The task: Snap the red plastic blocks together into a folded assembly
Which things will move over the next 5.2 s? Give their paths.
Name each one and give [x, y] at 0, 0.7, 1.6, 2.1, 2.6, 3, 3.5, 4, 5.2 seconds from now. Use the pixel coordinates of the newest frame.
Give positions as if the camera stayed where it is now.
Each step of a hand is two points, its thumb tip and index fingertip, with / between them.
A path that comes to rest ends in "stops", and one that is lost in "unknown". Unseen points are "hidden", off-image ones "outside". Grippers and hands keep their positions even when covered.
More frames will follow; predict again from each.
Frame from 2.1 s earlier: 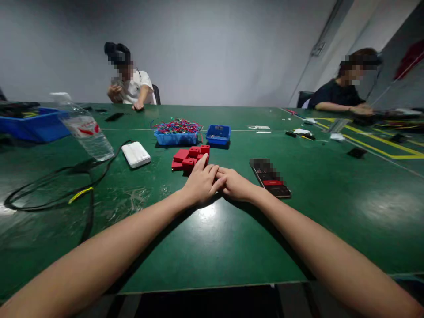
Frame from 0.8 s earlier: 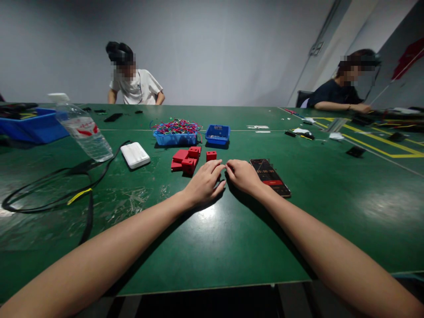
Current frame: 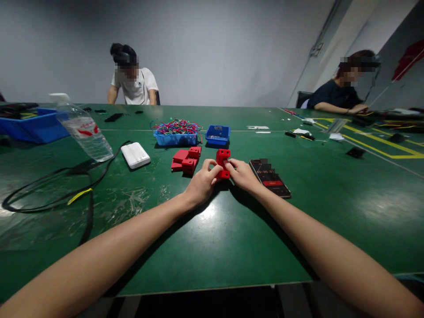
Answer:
left hand: [214, 178]/[222, 173] [214, 164]/[217, 167] stops

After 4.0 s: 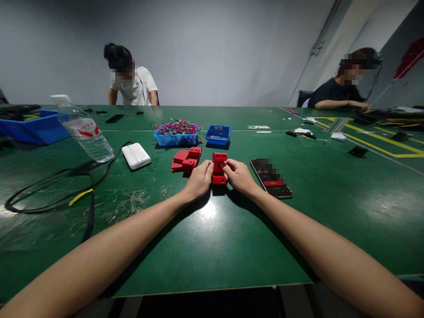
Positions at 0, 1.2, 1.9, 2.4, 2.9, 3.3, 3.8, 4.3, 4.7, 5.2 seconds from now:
red U-shaped plastic block: [219, 169] [219, 168] [220, 168] [223, 166] [226, 161] [223, 160] [220, 161] stops
left hand: [214, 164]/[217, 170] [214, 163]/[216, 170] [215, 163]/[217, 170] [226, 171]/[223, 163] [228, 173]/[222, 164] [223, 171]/[217, 156] [224, 169]/[214, 153] [224, 167]/[218, 159] [219, 166]/[216, 162] [210, 155]/[213, 165]
right hand: [222, 165]/[221, 171] [221, 168]/[219, 169] [221, 167]/[219, 170] [223, 164]/[219, 169] [227, 155]/[226, 162] [232, 151]/[226, 158] [230, 152]/[220, 162] [228, 154]/[223, 155] [227, 156]/[230, 147] [221, 164]/[226, 149]

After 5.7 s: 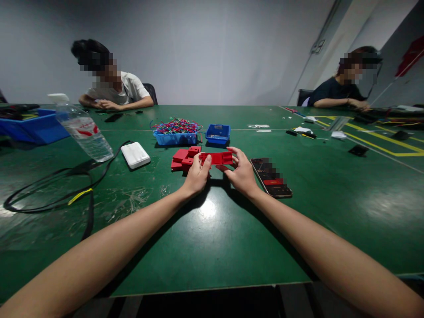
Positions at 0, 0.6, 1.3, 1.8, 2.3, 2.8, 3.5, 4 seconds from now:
red U-shaped plastic block: [216, 159] [219, 158] [220, 160] [217, 157] [214, 157] [227, 161] [228, 166] [227, 167]
right hand: [219, 166]/[224, 149] [225, 164]/[231, 147] [220, 167]/[227, 145] [222, 165]/[223, 143] [220, 169]/[217, 158] [228, 156]/[230, 151] [225, 160]/[226, 156] [223, 161]/[225, 155]

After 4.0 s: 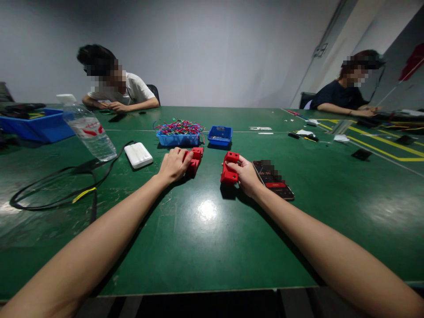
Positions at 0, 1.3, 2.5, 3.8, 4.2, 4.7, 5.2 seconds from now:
red U-shaped plastic block: [229, 169] [223, 173] [224, 173] [217, 173] stops
flat red plastic block: hidden [170, 145] hidden [235, 161] [232, 163] [235, 163] [236, 161]
left hand: [192, 154]/[189, 155] [177, 140]/[167, 138] [225, 189]/[223, 155] [229, 195]/[215, 158] stops
right hand: [225, 163]/[227, 158] [220, 170]/[219, 165] [221, 171]/[218, 165] [231, 158]/[235, 158] [231, 170]/[231, 160] [234, 169]/[237, 160] [237, 168]/[237, 158]

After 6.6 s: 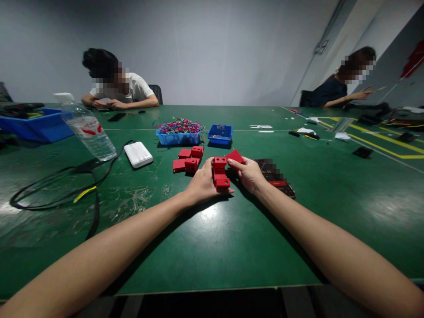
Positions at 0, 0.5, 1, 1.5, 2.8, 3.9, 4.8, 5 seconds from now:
right hand: [227, 160]/[231, 159] [230, 166]/[232, 159] [228, 159]/[230, 154] [229, 166]/[227, 155] [230, 157]/[232, 158] [241, 153]/[243, 154] [243, 149]/[236, 155] [238, 150]/[234, 154]

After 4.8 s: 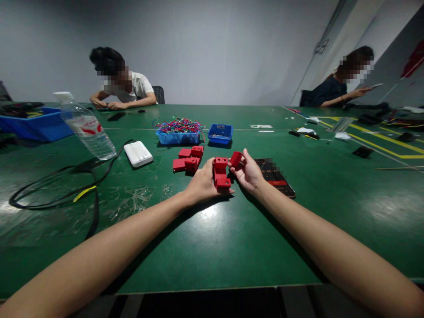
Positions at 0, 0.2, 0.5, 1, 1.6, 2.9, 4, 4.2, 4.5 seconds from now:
red U-shaped plastic block: [221, 173] [221, 172] [219, 171] [218, 172] [216, 168] [214, 167] [216, 167] stops
flat red plastic block: [236, 160] [233, 157] [230, 156] [227, 162] [226, 167] stops
left hand: [234, 194]/[222, 160] [233, 193]/[222, 160] [232, 191]/[220, 160] [230, 189]/[219, 159] [226, 185]/[215, 151] [227, 182]/[213, 151] [226, 183]/[214, 150] [226, 185]/[214, 150] [229, 187]/[216, 149]
right hand: [243, 148]/[236, 155] [238, 150]/[234, 153] [234, 150]/[234, 149] [231, 151]/[224, 150] [226, 160]/[220, 151] [225, 166]/[219, 154] [227, 160]/[223, 149] [226, 161]/[221, 151] [224, 165]/[220, 151]

